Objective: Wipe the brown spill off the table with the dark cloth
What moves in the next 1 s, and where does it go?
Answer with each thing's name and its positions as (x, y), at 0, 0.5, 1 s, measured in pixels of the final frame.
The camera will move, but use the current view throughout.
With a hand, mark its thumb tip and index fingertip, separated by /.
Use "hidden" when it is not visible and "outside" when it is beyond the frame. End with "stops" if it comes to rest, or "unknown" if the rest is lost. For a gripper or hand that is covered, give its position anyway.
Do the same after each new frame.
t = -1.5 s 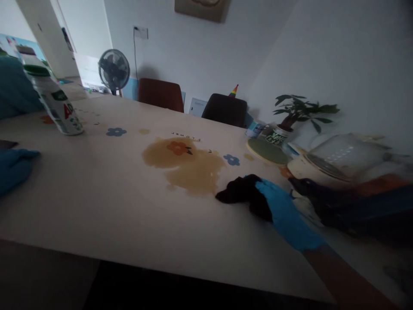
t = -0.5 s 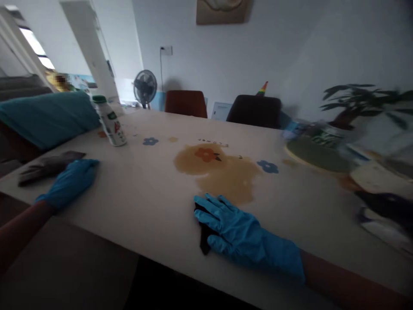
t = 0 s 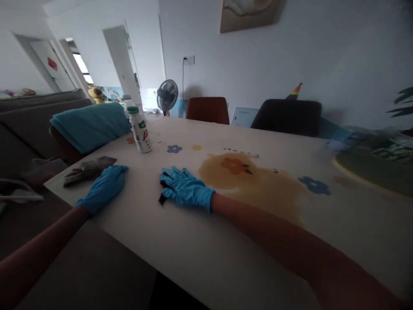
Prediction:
dark cloth: (165, 189) (182, 145) (139, 174)
right hand: (160, 192)/(158, 178) (180, 143)/(184, 138) (136, 176)/(136, 167)

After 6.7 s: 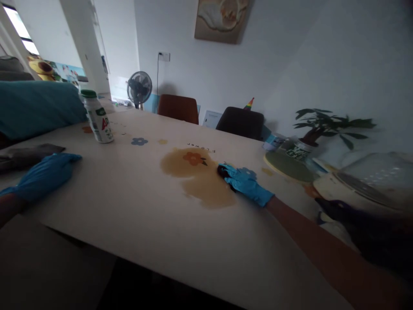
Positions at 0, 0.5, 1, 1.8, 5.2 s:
dark cloth: (223, 172) (221, 189) (167, 179) hidden (158, 153)
right hand: (223, 179)/(215, 167) (215, 202)/(212, 181) (164, 191)/(159, 178) unknown

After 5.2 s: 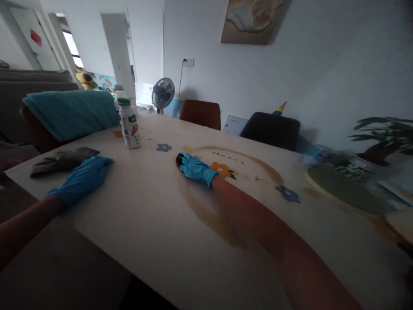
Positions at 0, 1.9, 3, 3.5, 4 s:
dark cloth: (181, 161) hidden hidden (171, 171) (202, 208)

